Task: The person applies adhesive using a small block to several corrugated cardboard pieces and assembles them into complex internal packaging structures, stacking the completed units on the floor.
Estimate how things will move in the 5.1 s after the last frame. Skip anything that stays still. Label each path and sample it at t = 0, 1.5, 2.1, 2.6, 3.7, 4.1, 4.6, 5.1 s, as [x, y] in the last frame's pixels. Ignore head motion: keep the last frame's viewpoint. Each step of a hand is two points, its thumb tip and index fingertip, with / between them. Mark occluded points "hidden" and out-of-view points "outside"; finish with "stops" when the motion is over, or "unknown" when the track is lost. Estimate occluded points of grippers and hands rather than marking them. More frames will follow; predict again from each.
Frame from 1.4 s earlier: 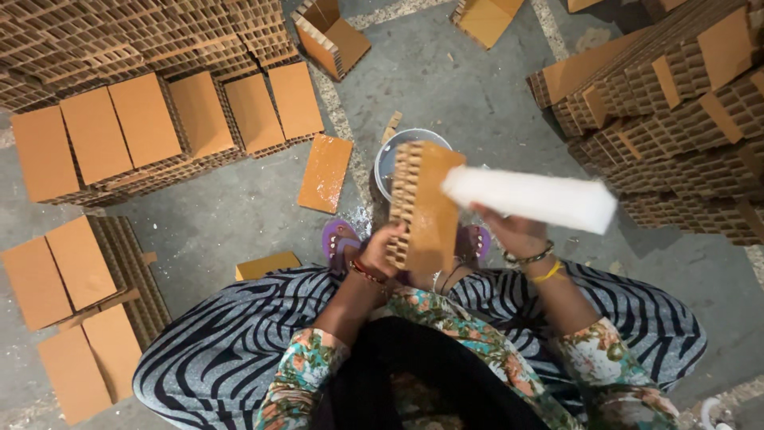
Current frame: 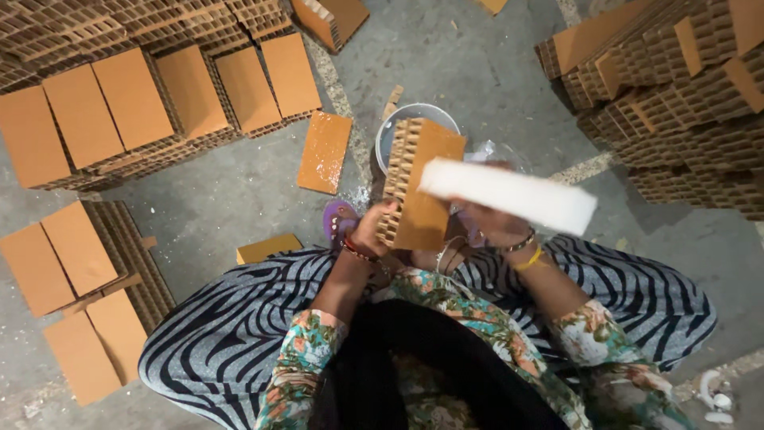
white foam block: [507, 195] [436, 211] stops
short honeycomb cardboard piece: [423, 184] [350, 154] [373, 172] [365, 176] [446, 203] [516, 131] [532, 133] [440, 172]
long honeycomb cardboard strip: hidden hidden hidden hidden [371, 133] [394, 136] [402, 145] [382, 173]
left hand: [394, 205]/[408, 207] [316, 173]/[355, 151] [335, 182]/[387, 162] [330, 178]/[370, 155] [433, 197]/[486, 185] [367, 156]/[388, 167] [354, 158]/[343, 88] [403, 208]/[369, 133]
right hand: [454, 196]/[464, 176] [432, 217]/[432, 202] [491, 164]/[495, 150] [723, 127]/outside [503, 211]/[476, 210] [567, 143]/[523, 123] [582, 140]/[548, 110] [463, 214]/[448, 155]

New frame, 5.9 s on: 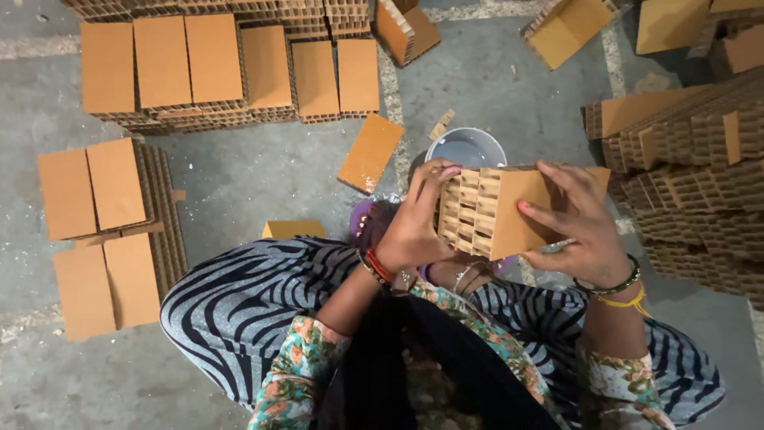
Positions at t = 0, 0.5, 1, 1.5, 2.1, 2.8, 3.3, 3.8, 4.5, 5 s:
short honeycomb cardboard piece: [516, 213] [513, 209] [435, 166] [153, 133] outside [38, 89] [200, 77] [268, 74] [248, 64] [270, 61]
short honeycomb cardboard piece: [370, 153] [370, 153] [370, 153] [370, 153] [369, 141] [379, 136] [380, 171] [400, 179] [387, 192] [391, 190]
long honeycomb cardboard strip: [458, 209] [455, 207] [540, 198] [313, 179] [185, 156] [199, 142] [304, 159] [332, 169] [319, 152] [324, 150]
left hand: [470, 246]/[459, 167] [470, 244]/[455, 165] [386, 224]/[358, 125] [173, 198]/[199, 137] [122, 193]/[140, 136] [140, 177]/[164, 124] [238, 167]/[271, 132] [314, 176]/[344, 150] [294, 165]/[340, 133] [300, 165]/[355, 138]
right hand: [524, 253]/[521, 206] [520, 253]/[517, 205] [571, 258]/[608, 155] [401, 247]/[416, 189] [354, 191]/[381, 164] [397, 179]/[408, 148] [430, 246]/[414, 196] [433, 244]/[426, 189] [421, 264]/[419, 206] [420, 262]/[421, 203]

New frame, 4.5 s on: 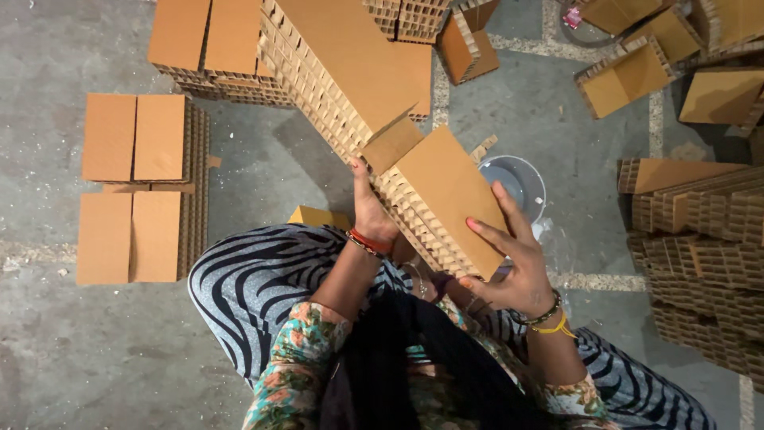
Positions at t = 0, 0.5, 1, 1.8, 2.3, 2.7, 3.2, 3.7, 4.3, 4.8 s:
short honeycomb cardboard piece: [340, 60] [362, 61] [342, 64] [335, 60] [344, 61] [345, 62] [345, 62] [368, 53] [322, 42] outside
short honeycomb cardboard piece: [449, 201] [454, 200] [434, 199] [427, 195] [433, 198] [435, 198] [434, 195] [426, 206] [359, 232] [254, 207]
long honeycomb cardboard strip: [380, 153] [386, 152] [360, 152] [349, 149] [361, 147] [362, 148] [362, 146] [366, 143] [339, 131] [292, 81]
left hand: [352, 160]/[399, 141] [358, 162]/[412, 147] [341, 157]/[393, 139] [336, 152]/[389, 134] [341, 152]/[393, 133] [342, 152]/[395, 133] [339, 152]/[396, 132] [344, 147]/[403, 137] [289, 170]/[359, 158] [326, 334]/[260, 303]
right hand: [461, 277]/[472, 221] [461, 275]/[475, 218] [474, 285]/[490, 216] [466, 265]/[483, 210] [453, 287]/[472, 248] [455, 280]/[444, 271] [457, 279]/[448, 268] [483, 290]/[493, 250] [421, 271]/[374, 265] [318, 310]/[278, 262]

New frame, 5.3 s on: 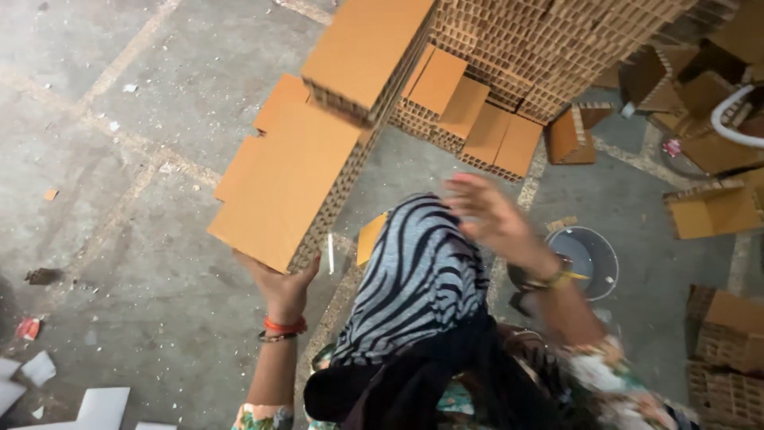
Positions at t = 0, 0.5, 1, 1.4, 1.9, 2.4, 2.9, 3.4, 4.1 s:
white foam block: [547, 301] [547, 301] [547, 301] [547, 301] [547, 301] [547, 301] [543, 302] [555, 331] [590, 293]
short honeycomb cardboard piece: [368, 50] [367, 140] [351, 134] stops
short honeycomb cardboard piece: [286, 185] [335, 205] [325, 203] [321, 194] stops
long honeycomb cardboard strip: [358, 129] [348, 169] [338, 168] stops
left hand: [319, 255]/[254, 232] [340, 247]/[299, 231] [339, 233]/[291, 224] [337, 240]/[297, 237] [345, 286]/[333, 284] [376, 214]/[361, 195] [361, 160]/[354, 148] [492, 161]/[490, 145] [494, 150]/[490, 132]
right hand: [462, 228]/[455, 180] [589, 265]/[584, 253] [573, 276]/[565, 269] [571, 276]/[563, 268] [568, 282]/[559, 275] [575, 285]/[565, 277] [557, 302]/[574, 277] [594, 333]/[611, 315] [654, 294]/[665, 292]

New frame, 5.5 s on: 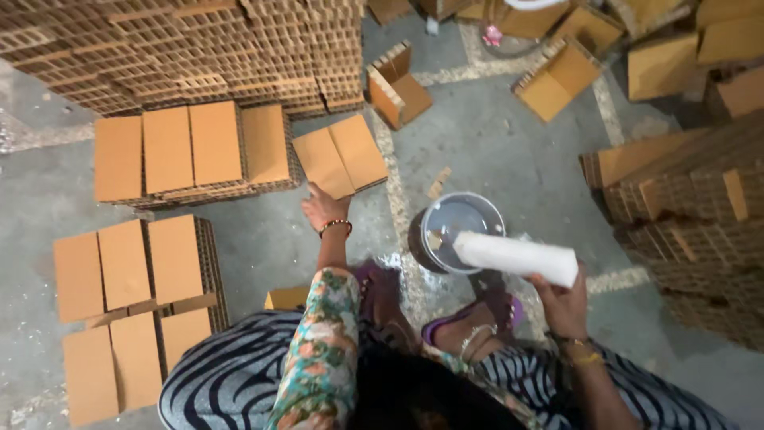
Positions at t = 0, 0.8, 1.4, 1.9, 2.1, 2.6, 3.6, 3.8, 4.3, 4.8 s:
white foam block: [516, 257] [487, 239] [538, 234] [536, 241] [535, 234] [535, 231] [570, 275] [561, 280] [518, 328] [563, 285]
short honeycomb cardboard piece: [322, 164] [333, 162] [334, 174] [326, 176] [319, 186] [335, 192] [449, 244] [462, 268] [449, 258] [457, 273]
short honeycomb cardboard piece: [359, 152] [380, 148] [426, 147] stops
left hand: [349, 198]/[311, 187] [369, 185]/[333, 161] [351, 223]/[325, 204] [362, 215]/[364, 198] [348, 225]/[341, 214] [349, 205]/[322, 190] [421, 241]/[455, 243] [438, 257]/[469, 265] [425, 254]/[460, 259] [435, 259]/[463, 264]
right hand: [535, 273]/[555, 255] [487, 254]/[505, 230] [517, 248]/[528, 232] [513, 254]/[526, 236] [513, 248]/[527, 230] [510, 249]/[514, 235] [514, 285]/[523, 265] [516, 273]/[524, 256] [480, 333]/[484, 306] [508, 284]/[521, 266]

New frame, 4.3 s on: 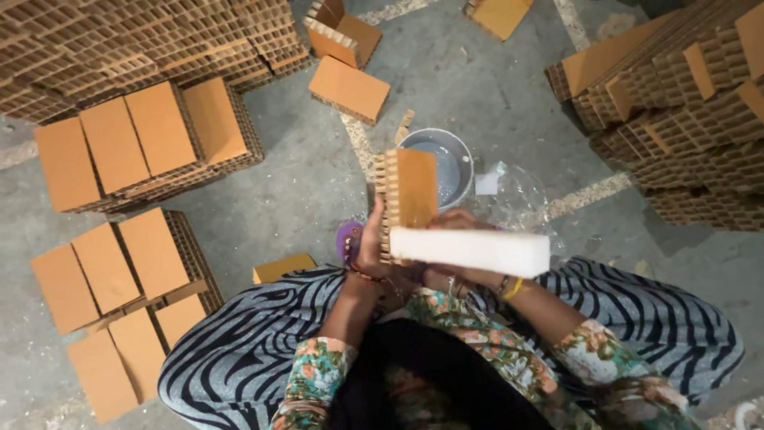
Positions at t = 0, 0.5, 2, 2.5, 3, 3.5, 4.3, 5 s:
white foam block: [469, 250] [512, 203] [488, 221] [518, 184] [443, 266] [583, 179] [565, 174] [438, 140]
short honeycomb cardboard piece: [407, 201] [419, 214] [397, 208] [417, 226] [380, 201] [353, 156] stops
short honeycomb cardboard piece: [349, 88] [349, 88] [349, 88] [349, 88] [349, 88] [349, 88] [354, 31] [322, 139]
left hand: [376, 199]/[413, 198] [388, 203]/[417, 202] [363, 198]/[396, 194] [386, 208]/[420, 213] [346, 195]/[383, 192] [300, 177]/[312, 173] [353, 82]/[363, 67] [266, 174]/[305, 152]
right hand: [431, 260]/[430, 234] [459, 211]/[469, 192] [452, 232]/[461, 209] [469, 199]/[474, 184] [420, 273]/[412, 248] [525, 212]/[523, 203] [536, 190]/[529, 181] [431, 160]/[445, 144]

